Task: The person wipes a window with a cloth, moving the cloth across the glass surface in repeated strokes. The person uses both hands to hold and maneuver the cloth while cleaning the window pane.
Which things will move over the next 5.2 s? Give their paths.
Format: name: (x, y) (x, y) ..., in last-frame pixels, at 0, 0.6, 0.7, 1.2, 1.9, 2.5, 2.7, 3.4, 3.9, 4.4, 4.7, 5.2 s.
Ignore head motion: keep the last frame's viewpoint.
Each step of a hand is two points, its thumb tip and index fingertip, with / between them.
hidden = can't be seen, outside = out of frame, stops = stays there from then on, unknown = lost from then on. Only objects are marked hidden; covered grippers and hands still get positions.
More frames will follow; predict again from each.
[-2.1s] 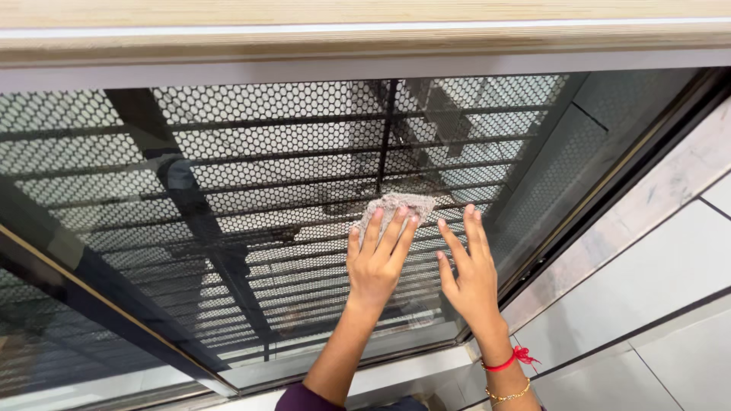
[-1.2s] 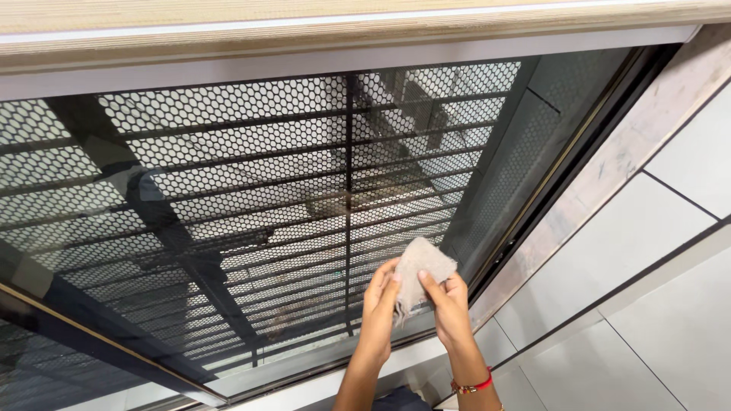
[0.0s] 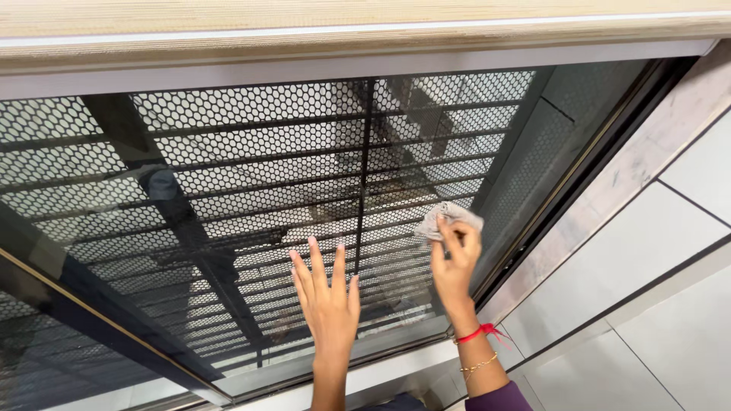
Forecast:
small light gray cleaning cloth: (448, 223) (452, 222) (437, 230) (473, 214) (439, 218) (443, 211) (473, 203) (478, 204) (470, 202) (507, 196) (421, 210) (494, 221)
left hand: (355, 274)/(341, 245) (354, 275)/(346, 234) (354, 273)/(347, 234) (353, 273)/(346, 239) (352, 273)/(343, 237) (354, 276)/(343, 240) (353, 275)/(343, 238) (356, 273)/(344, 238) (357, 273)/(349, 238) (357, 274)/(348, 238) (372, 274)/(368, 243) (368, 266)/(379, 229)
right hand: (433, 238)/(440, 216) (444, 236)/(446, 224) (437, 248)/(433, 235) (468, 230)/(465, 208) (450, 230)/(439, 206) (447, 221)/(447, 199) (468, 208)/(474, 191) (481, 202)/(488, 186) (472, 200)/(480, 186) (507, 192)/(517, 180) (427, 224)/(415, 210) (500, 228)/(493, 210)

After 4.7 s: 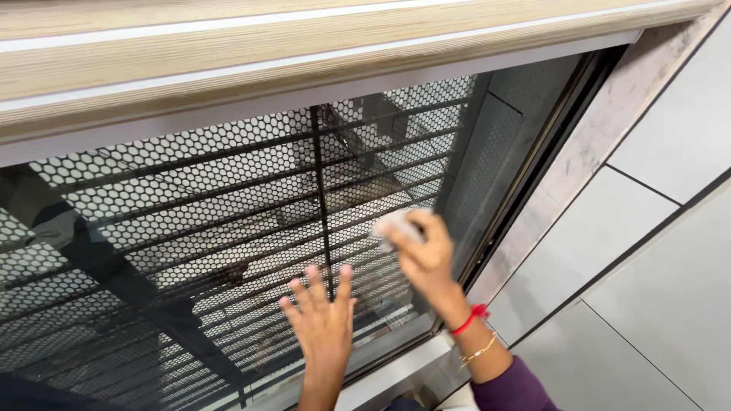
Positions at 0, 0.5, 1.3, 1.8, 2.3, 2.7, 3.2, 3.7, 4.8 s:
small light gray cleaning cloth: (396, 227) (469, 226) (492, 210) (419, 241) (434, 246) (438, 241) (450, 233) (451, 225) (500, 199)
left hand: (357, 296)/(348, 267) (351, 287)/(358, 250) stops
right hand: (404, 239)/(391, 228) (476, 232)/(467, 216) (494, 215)/(500, 200) (425, 258)/(412, 250) (415, 272)/(430, 238) (406, 276)/(429, 240) (433, 248)/(441, 226) (454, 242)/(452, 218) (499, 200)/(513, 185)

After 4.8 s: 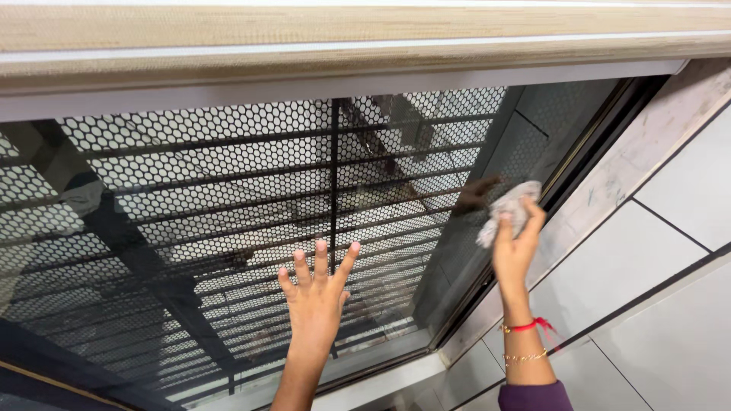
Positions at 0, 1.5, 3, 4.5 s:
small light gray cleaning cloth: (509, 211) (468, 218) (498, 213) (426, 238)
left hand: (345, 286)/(357, 249) (346, 286)/(352, 242) (326, 292)/(323, 249) (304, 298)/(305, 257)
right hand: (508, 212)/(524, 198) (463, 230)/(479, 210) (501, 208)/(507, 192) (436, 240)/(427, 235)

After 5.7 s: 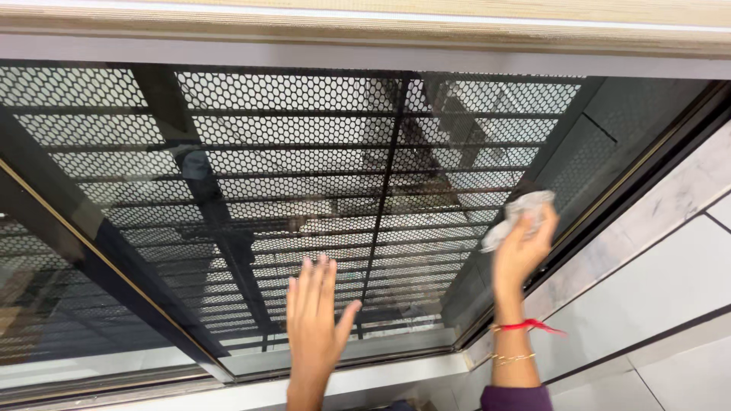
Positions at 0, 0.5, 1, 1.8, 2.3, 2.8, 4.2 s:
small light gray cleaning cloth: (519, 218) (420, 283) (412, 311) (423, 331) (496, 230) (451, 232) (388, 240)
left hand: (359, 299)/(331, 260) (396, 308)/(408, 302) (410, 319)/(411, 305) (427, 345)/(431, 320) (404, 312)/(396, 293) (385, 301)/(365, 269) (365, 301)/(357, 269)
right hand: (529, 209)/(536, 196) (434, 275)/(422, 260) (430, 301)/(428, 275) (434, 312)/(421, 292) (490, 249)/(502, 232) (449, 247)/(456, 228) (380, 264)/(401, 232)

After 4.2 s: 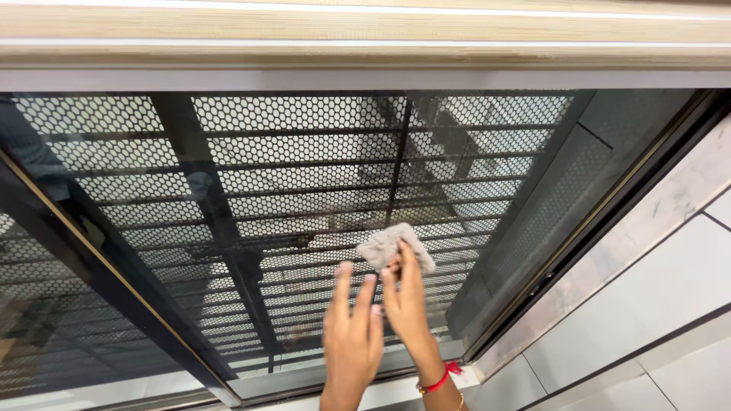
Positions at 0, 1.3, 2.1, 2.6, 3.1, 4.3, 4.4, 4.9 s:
small light gray cleaning cloth: (395, 248) (362, 230) (273, 273) (251, 277) (221, 273) (181, 244) (239, 248) (311, 238)
left hand: (375, 306)/(367, 276) (369, 262)/(383, 233) (319, 276)/(281, 261) (288, 290)/(273, 269) (256, 285)/(241, 263) (228, 257)/(206, 240) (278, 260)/(268, 241) (333, 256)/(306, 235)
right hand: (388, 271)/(407, 240) (426, 287)/(451, 250) (413, 281)/(448, 247) (408, 284)/(442, 248) (410, 289)/(435, 253) (414, 288)/(431, 254) (411, 287)/(430, 254) (410, 291)/(426, 258)

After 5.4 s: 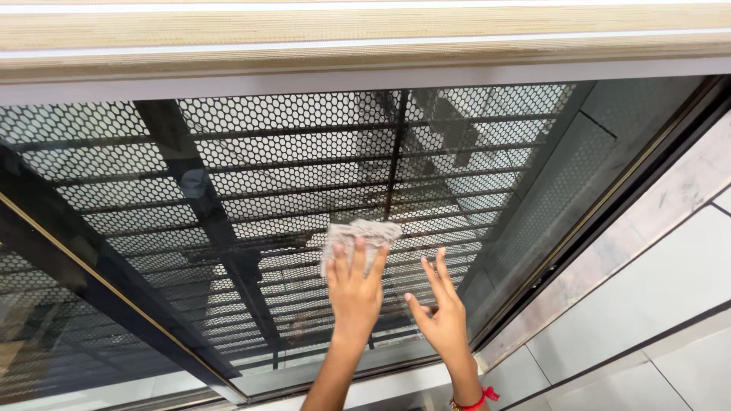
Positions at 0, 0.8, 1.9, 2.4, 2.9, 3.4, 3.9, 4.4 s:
small light gray cleaning cloth: (359, 244) (397, 209) (433, 307) (450, 298) (469, 221) (489, 218) (444, 222) (468, 223)
left hand: (369, 260)/(378, 240) (399, 243)/(419, 217) (421, 303)/(422, 286) (391, 321)/(392, 303) (364, 314)/(351, 288) (357, 314)/(332, 279) (354, 309)/(332, 277) (375, 289)/(366, 245)
right hand: (408, 294)/(423, 257) (410, 297)/(420, 263) (449, 305)/(437, 294) (465, 295)/(469, 278) (447, 232)/(471, 215) (482, 226)/(491, 204) (449, 233)/(449, 217) (474, 224)/(472, 210)

